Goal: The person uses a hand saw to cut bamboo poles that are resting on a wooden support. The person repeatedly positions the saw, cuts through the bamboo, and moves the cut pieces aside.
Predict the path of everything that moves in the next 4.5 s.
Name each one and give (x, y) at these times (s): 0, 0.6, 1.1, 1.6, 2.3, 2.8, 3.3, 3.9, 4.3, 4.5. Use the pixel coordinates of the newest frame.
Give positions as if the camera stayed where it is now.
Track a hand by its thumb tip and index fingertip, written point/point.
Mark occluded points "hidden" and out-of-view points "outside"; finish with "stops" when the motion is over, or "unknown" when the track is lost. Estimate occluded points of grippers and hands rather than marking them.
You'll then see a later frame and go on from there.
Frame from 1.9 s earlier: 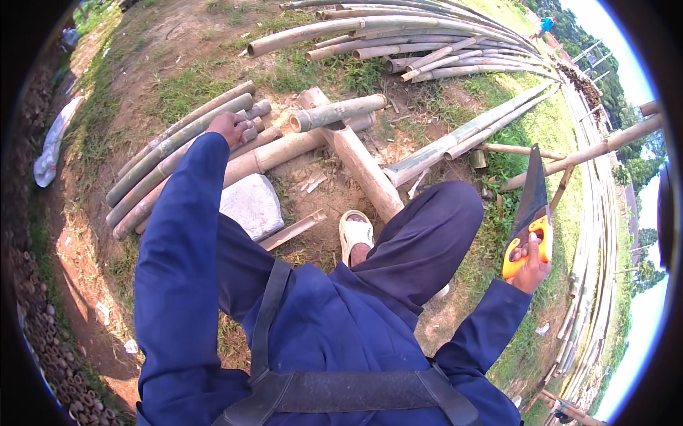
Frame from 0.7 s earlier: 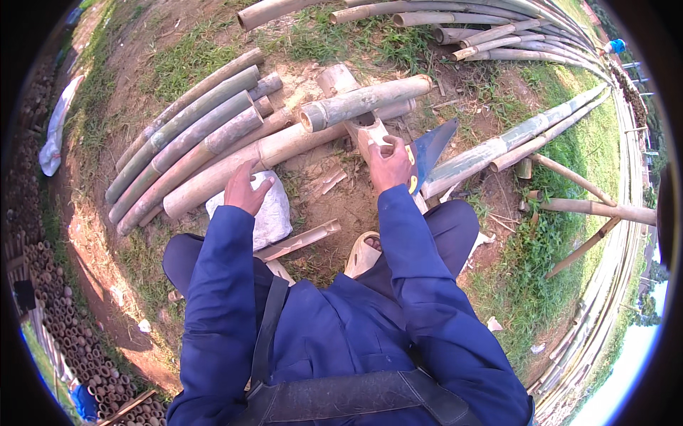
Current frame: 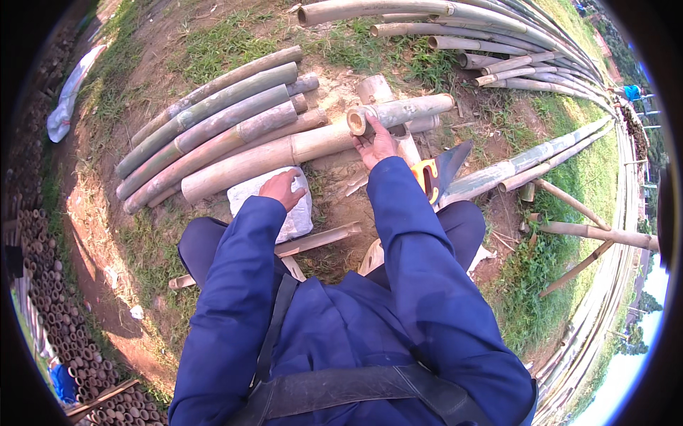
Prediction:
short thick bamboo piece: (401, 112) (533, 179) (510, 272) (497, 277) stops
left hand: (305, 190)/(297, 175) (292, 180)/(290, 168) (285, 185)/(284, 172) (255, 197)/(243, 173) (265, 203)/(253, 184) (299, 214)/(291, 196) (298, 213)/(293, 194) (294, 216)/(289, 199) (280, 227)/(275, 209) (271, 234)/(265, 217)
right hand: (374, 110)/(368, 115) (538, 218)/(522, 199) (499, 290)/(493, 291) (460, 219)/(470, 209) (442, 203)/(446, 190) (445, 203)/(446, 197) (445, 204)/(446, 198) (447, 204)/(457, 194) (489, 198)/(490, 197) (503, 195)/(495, 200)

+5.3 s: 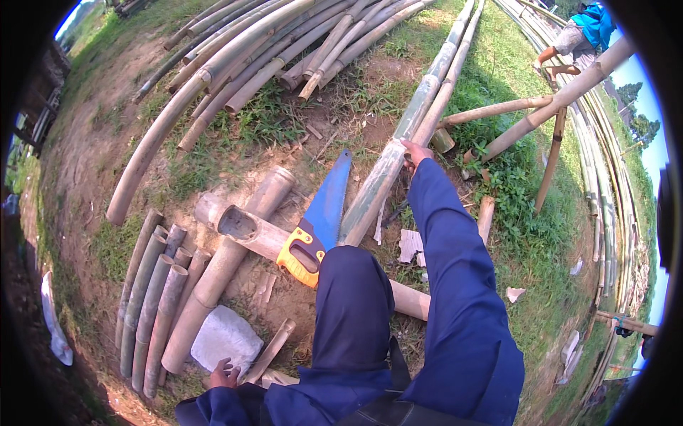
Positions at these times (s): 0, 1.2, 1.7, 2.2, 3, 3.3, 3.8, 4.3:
hand saw with yellow-orange handle: (319, 219) (319, 219) (317, 223) (329, 216) (475, 177) (372, 224) (294, 280) (283, 295)
long tan bamboo pole: (449, 80) (390, 269) (217, 259) (210, 292) (227, 313) (232, 288) (205, 293) (198, 340)
left hand: (239, 370)/(228, 360) (306, 269)/(273, 238) (221, 272)/(215, 245) (208, 306)/(193, 280) (209, 316)/(196, 292) (225, 316)/(225, 298) (213, 300)/(205, 279) (217, 300)/(198, 276)
right hand: (402, 143)/(405, 149) (232, 314)/(243, 294) (286, 271)/(294, 248) (307, 254)/(311, 234) (430, 290)/(453, 277) (399, 345)/(406, 342) (337, 358)/(339, 354) (330, 373)/(334, 368)

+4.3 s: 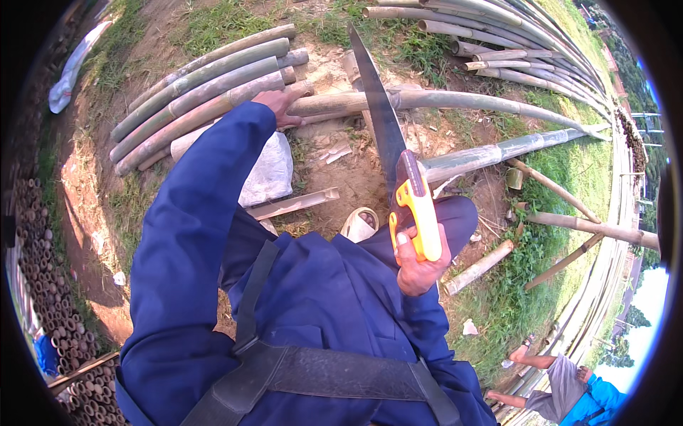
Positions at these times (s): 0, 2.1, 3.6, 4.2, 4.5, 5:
hand saw with yellow-orange handle: (397, 154) (349, 170) (340, 159) (340, 153) (342, 152) (361, 150)
left hand: (304, 123)/(302, 94) (313, 128)/(305, 113) stops
right hand: (399, 236)/(407, 233) (349, 241)/(356, 230) (329, 215)/(339, 209) (333, 216)/(341, 207) (337, 214)/(345, 205) (357, 214)/(363, 205)

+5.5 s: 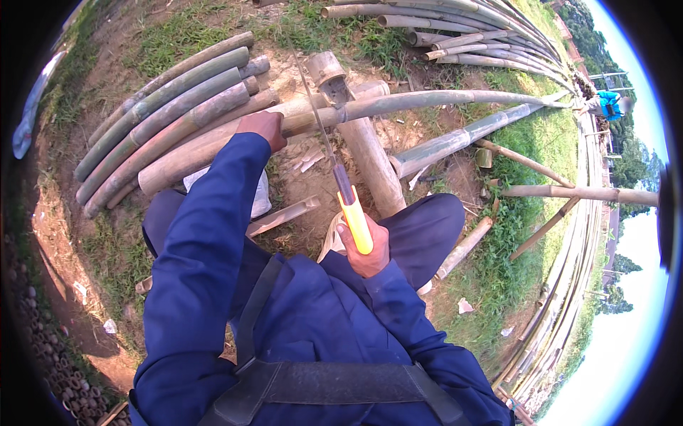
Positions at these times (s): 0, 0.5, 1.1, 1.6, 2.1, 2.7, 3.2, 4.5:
hand saw with yellow-orange handle: (337, 167) (331, 153) (317, 142) (316, 137) (311, 124) (312, 128) (307, 131) (324, 176)
long tan bamboo pole: (393, 102) (388, 111) (374, 98) (371, 99) (371, 99) (372, 95) (403, 88) (426, 92)
left hand: (279, 139)/(274, 127) (275, 150)/(272, 140) (271, 132)/(266, 121) stops
right hand: (340, 226)/(345, 216) (340, 212)/(343, 209) (323, 196)/(327, 195) (321, 193)/(324, 189) (317, 183)/(322, 184) (316, 185)/(320, 189) (309, 177)/(314, 174) (326, 223)/(330, 210)

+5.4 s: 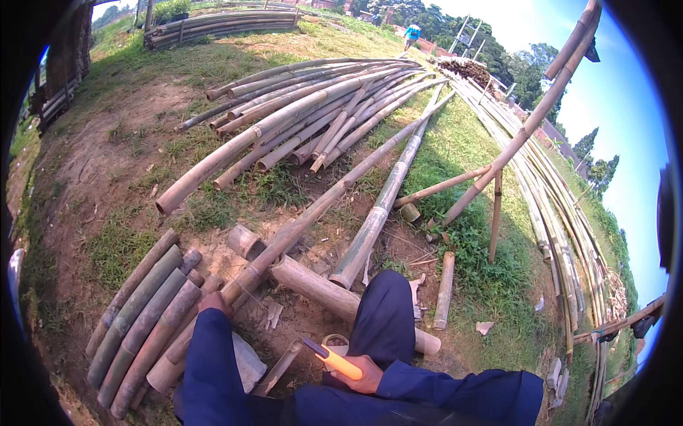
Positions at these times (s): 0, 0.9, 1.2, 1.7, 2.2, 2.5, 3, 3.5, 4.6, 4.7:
hand saw with yellow-orange handle: (299, 339) (265, 306) (272, 309) (272, 307) (273, 312) (286, 325) (274, 317) (266, 309) (296, 328) (289, 327)
long tan bamboo pole: (324, 202) (304, 223) (281, 242) (281, 243) (302, 219) (307, 213) (307, 210) (312, 207) (282, 242) (278, 242)
left hand: (230, 309)/(221, 301) (229, 308)/(220, 301) (230, 309)/(221, 302) (231, 308)/(223, 303) (230, 309)/(218, 300) (227, 309)/(215, 301) (225, 309)/(214, 301) (227, 307)/(216, 299) (229, 325)/(221, 321) (225, 316)/(217, 312)
right hand: (328, 372)/(325, 364) (289, 341)/(292, 336) (303, 346)/(305, 342) (304, 342)/(306, 337) (305, 348)/(308, 342) (318, 362)/(317, 354) (305, 357)/(304, 348) (298, 350)/(302, 345) (334, 372)/(332, 365) (328, 362)/(324, 354)

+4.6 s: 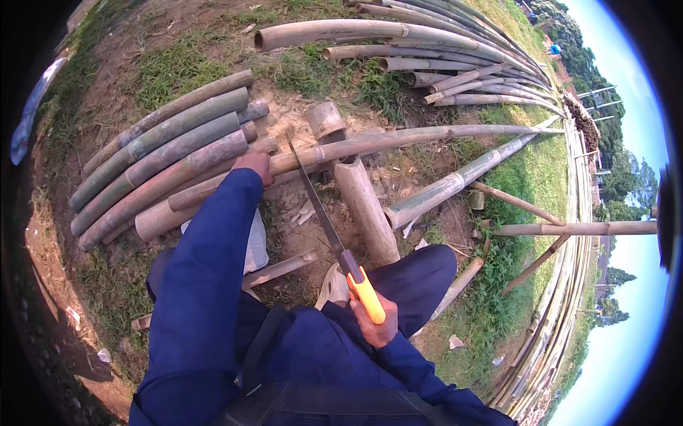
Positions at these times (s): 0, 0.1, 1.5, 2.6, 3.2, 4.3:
hand saw with yellow-orange handle: (336, 241) (329, 235) (337, 239) (321, 201) (329, 199) (314, 158)
long tan bamboo pole: (366, 144) (363, 141) (361, 140) (366, 141) (364, 114) (361, 115)
left hand: (260, 194)/(253, 186) (261, 183)/(254, 174) (268, 175)/(262, 164) (273, 173)/(266, 161) (261, 137)/(260, 128) (262, 137)/(262, 132)
right hand: (344, 308)/(346, 299) (345, 294)/(346, 283) (352, 296)/(352, 285) (329, 254)/(332, 247) (342, 262)/(344, 248) (320, 216)/(323, 214)

